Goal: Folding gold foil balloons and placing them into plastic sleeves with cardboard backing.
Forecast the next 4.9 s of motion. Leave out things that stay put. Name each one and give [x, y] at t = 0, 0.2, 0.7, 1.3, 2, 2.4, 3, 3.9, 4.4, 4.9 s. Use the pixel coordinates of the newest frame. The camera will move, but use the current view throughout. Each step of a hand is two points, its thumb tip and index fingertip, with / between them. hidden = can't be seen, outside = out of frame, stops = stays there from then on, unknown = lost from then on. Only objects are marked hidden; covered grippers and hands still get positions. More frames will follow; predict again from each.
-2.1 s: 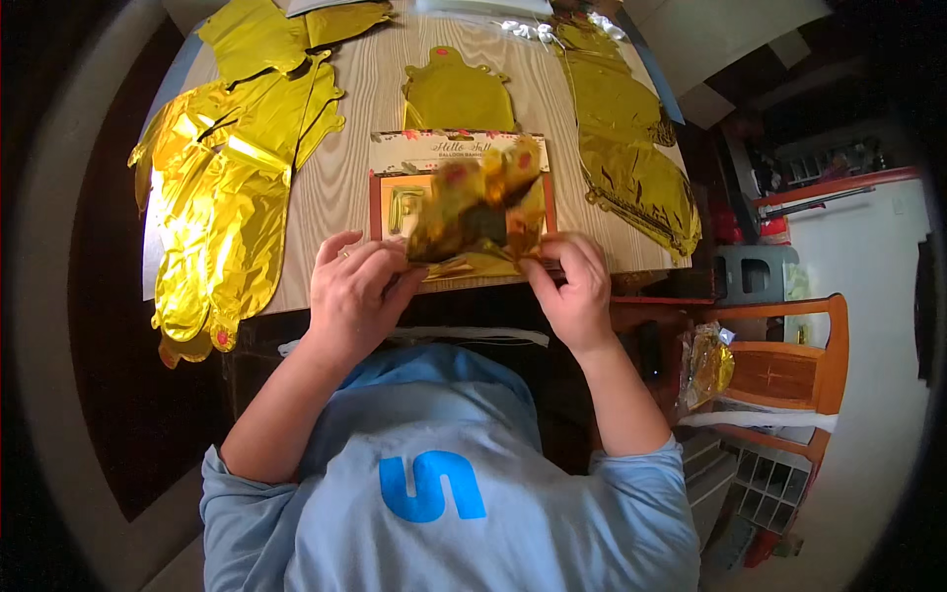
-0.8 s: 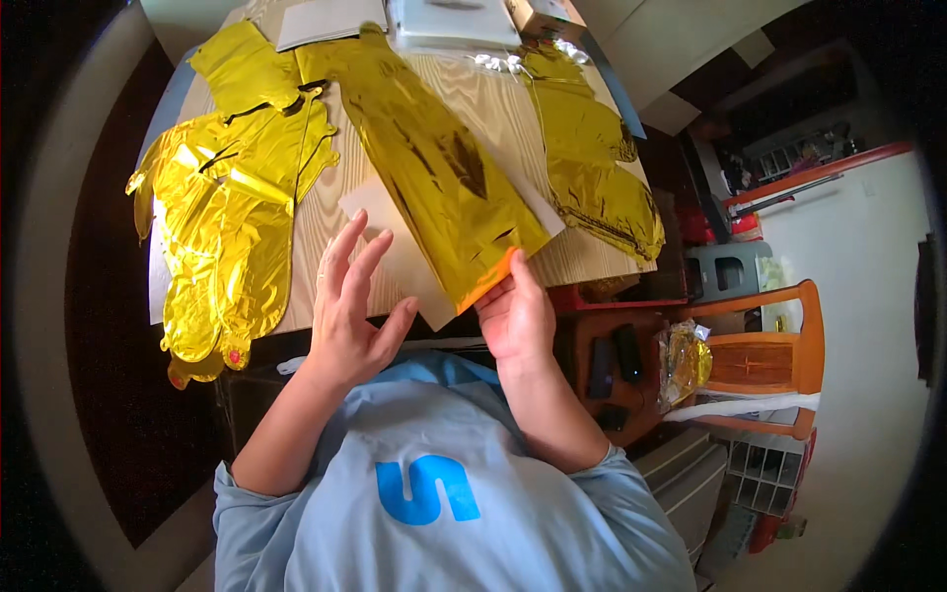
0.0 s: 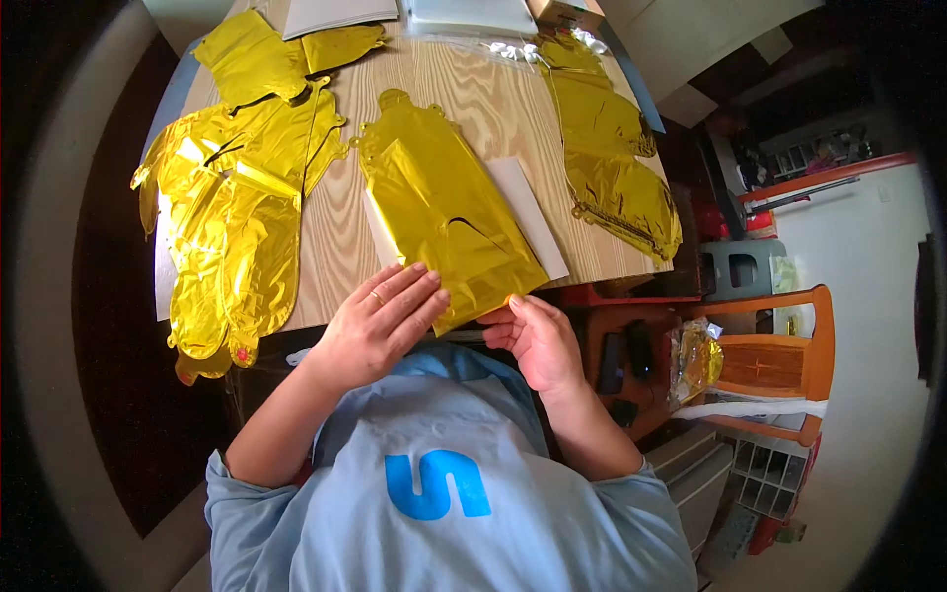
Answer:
folded gold foil balloon: [447, 215] [454, 222] [447, 222] [421, 243] [415, 237] [410, 223] [411, 224] [417, 219] stops
printed cardboard backing: [462, 237] [470, 245] [469, 247] [433, 233] [425, 243] [425, 243] [425, 243] [436, 244] stops
left hand: [417, 326]/[443, 292] [403, 318]/[426, 283] [342, 252]/[380, 222] [366, 326]/[392, 280] [391, 323]/[390, 272] [381, 316]/[385, 269] [379, 322]/[390, 267] [377, 318]/[373, 258] [382, 319]/[383, 261] [379, 317]/[382, 270]
right hand: [516, 296]/[496, 298] [527, 309]/[526, 271] [507, 301]/[490, 251] [472, 316]/[458, 306] [467, 309]/[454, 297] [494, 317]/[512, 312] [500, 301]/[489, 258] [467, 326]/[465, 268] [458, 314]/[462, 263] [461, 332]/[460, 293]

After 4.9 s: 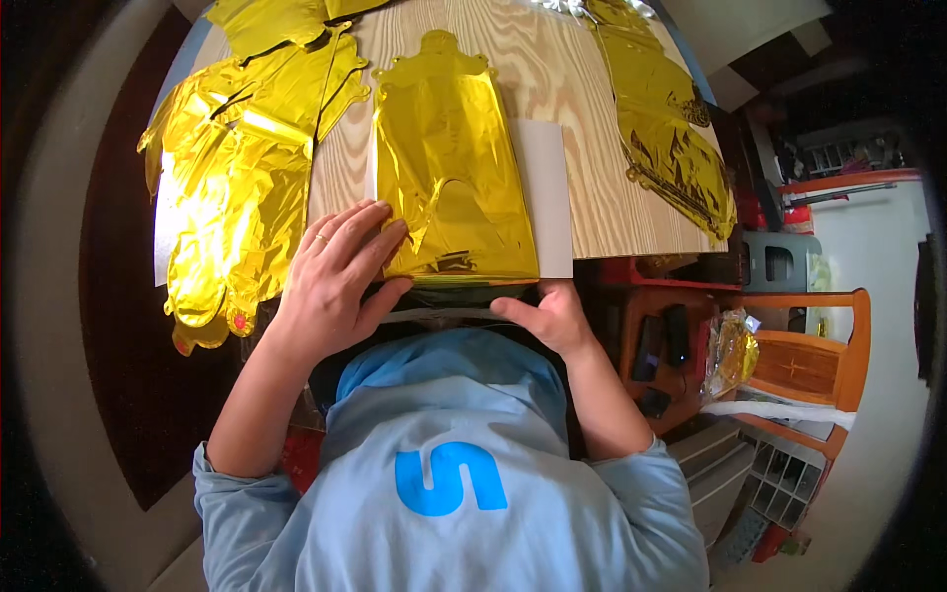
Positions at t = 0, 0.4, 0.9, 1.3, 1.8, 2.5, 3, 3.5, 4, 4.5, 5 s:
folded gold foil balloon: [451, 170] [455, 187] [477, 185] [470, 177] [468, 180] [458, 175] [461, 172] [463, 177] [450, 170] stops
right hand: [495, 304]/[496, 258] [494, 302]/[485, 289] [505, 296]/[497, 292] [495, 292]/[486, 284] [493, 305]/[482, 281] [490, 283]/[478, 259] [489, 285]/[480, 255] [493, 294]/[482, 270] [503, 274]/[493, 248] [546, 299]/[560, 294] [453, 284]/[448, 257]

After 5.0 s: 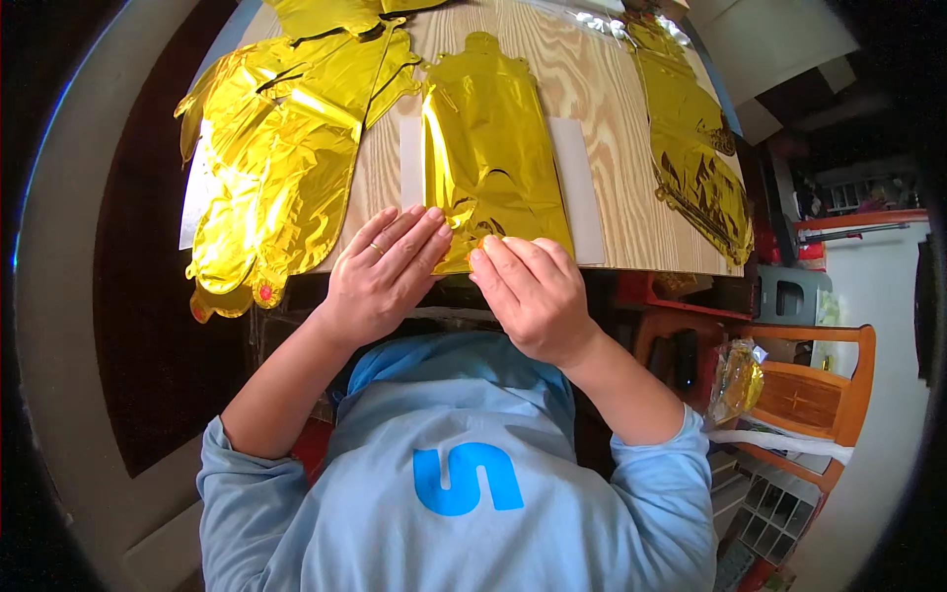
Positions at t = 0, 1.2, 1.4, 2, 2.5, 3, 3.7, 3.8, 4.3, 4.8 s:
folded gold foil balloon: [491, 166] [490, 182] [490, 179] [492, 182] [490, 177] [529, 2] [514, 140] [513, 138] [514, 140] [531, 141]
printed cardboard backing: [499, 189] [498, 213] [498, 211] [499, 211] [499, 207] [521, 61] [520, 170] [519, 169] [517, 178] [531, 174]
left hand: [428, 273]/[446, 228] [428, 294]/[438, 279] [427, 289]/[439, 270] [427, 287]/[440, 270] [429, 280]/[443, 265] [424, 139]/[447, 110] [433, 245]/[458, 216] [437, 247]/[456, 216] [524, 196]/[565, 155] [515, 150]/[542, 81]
right hand: [485, 280]/[483, 253] [476, 310]/[474, 282] [476, 310]/[472, 276] [579, 281]/[573, 252] [543, 281]/[540, 247] [603, 142]/[606, 104] [477, 287]/[468, 222] [473, 291]/[466, 219] [489, 281]/[465, 227] [505, 288]/[510, 205]

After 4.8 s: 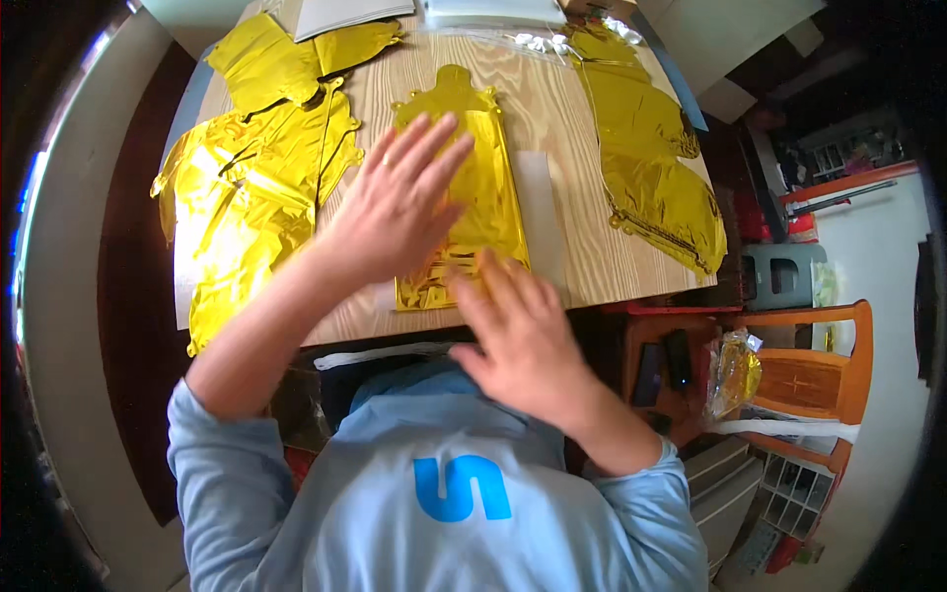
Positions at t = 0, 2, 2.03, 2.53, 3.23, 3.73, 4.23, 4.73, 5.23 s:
folded gold foil balloon: [466, 200] [455, 203] [453, 204] [453, 205] [456, 207] [459, 214] [458, 213] [452, 210] [446, 210]
printed cardboard backing: [473, 229] [465, 262] stops
left hand: [455, 207]/[468, 135] [469, 319]/[480, 271] [473, 323]/[482, 271] [452, 304]/[444, 226] [437, 344]/[440, 273] [430, 347]/[437, 296] [428, 340]/[433, 294] [397, 301]/[388, 256] [407, 279]/[377, 223]
right hand: [462, 343]/[452, 270] [542, 185]/[554, 155] [534, 206]/[546, 164] [482, 309]/[507, 234] [499, 305]/[532, 233] [554, 303]/[557, 313] [545, 277]/[544, 296] [534, 278]/[534, 291] [535, 270]/[534, 270]

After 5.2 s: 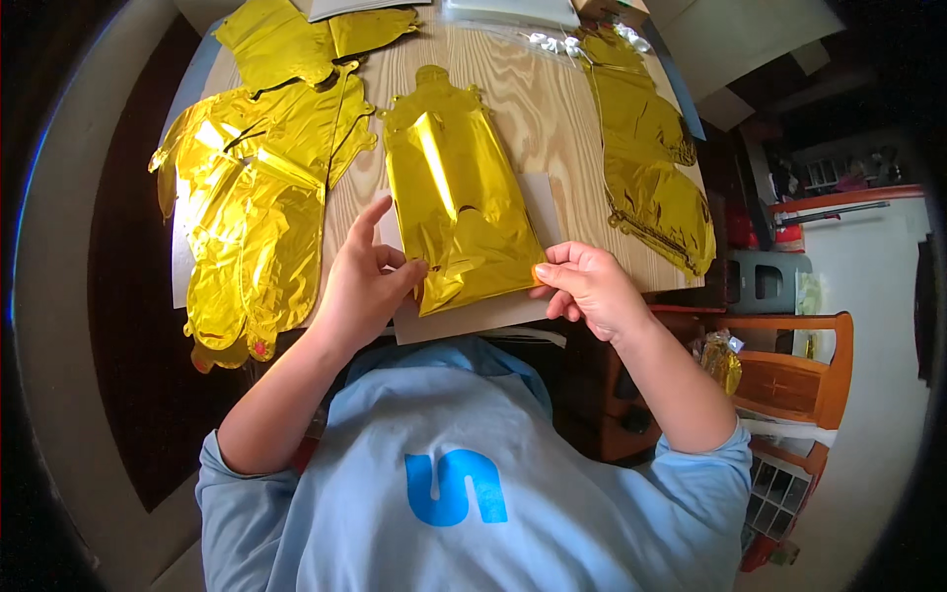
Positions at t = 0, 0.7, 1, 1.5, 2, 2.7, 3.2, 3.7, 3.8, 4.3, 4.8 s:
left hand: [416, 264]/[388, 207] [426, 304]/[434, 280] [417, 292]/[426, 280] [415, 293]/[421, 290] [408, 283]/[412, 293] [418, 290]/[406, 287] [422, 292]/[394, 238] [419, 294]/[397, 223] [419, 294]/[396, 222] [418, 295]/[392, 221] [424, 294]/[423, 232]
right hand: [538, 263]/[536, 263] [531, 278]/[527, 272] [528, 290]/[527, 288] [532, 279]/[538, 286] [537, 275]/[543, 278] [536, 276]/[542, 262] [537, 272]/[546, 253] [501, 306]/[490, 270] [468, 333]/[455, 290] [470, 342]/[476, 280] [496, 331]/[502, 275]

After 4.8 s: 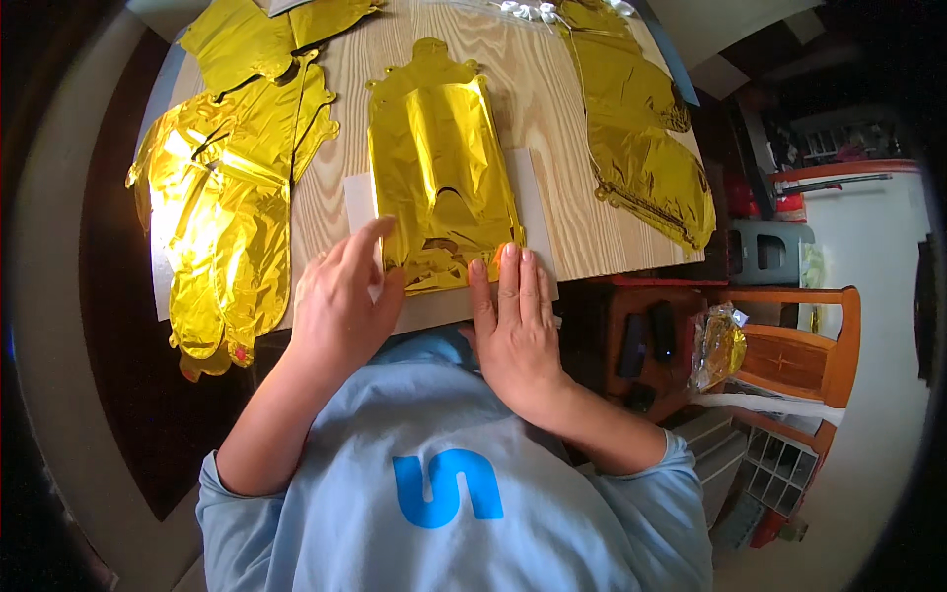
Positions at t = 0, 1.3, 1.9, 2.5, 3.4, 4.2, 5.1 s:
folded gold foil balloon: [441, 178] [437, 178] [437, 163] [439, 163] [426, 309] [440, 345] [442, 254]
printed cardboard backing: [448, 237] [445, 238] [447, 240] [453, 239] [442, 377] [444, 412] [448, 284]
left hand: [397, 286]/[391, 221] [400, 326]/[420, 236] [466, 289]/[496, 225] [425, 277]/[434, 188] [383, 361]/[389, 317] [366, 385]/[377, 343] [372, 229]/[349, 196]
right hand: [480, 319]/[481, 260] [484, 316]/[468, 260] [446, 333]/[408, 283] [451, 314]/[431, 264] [523, 341]/[532, 287] [532, 373]/[512, 333] [497, 213]/[496, 213]

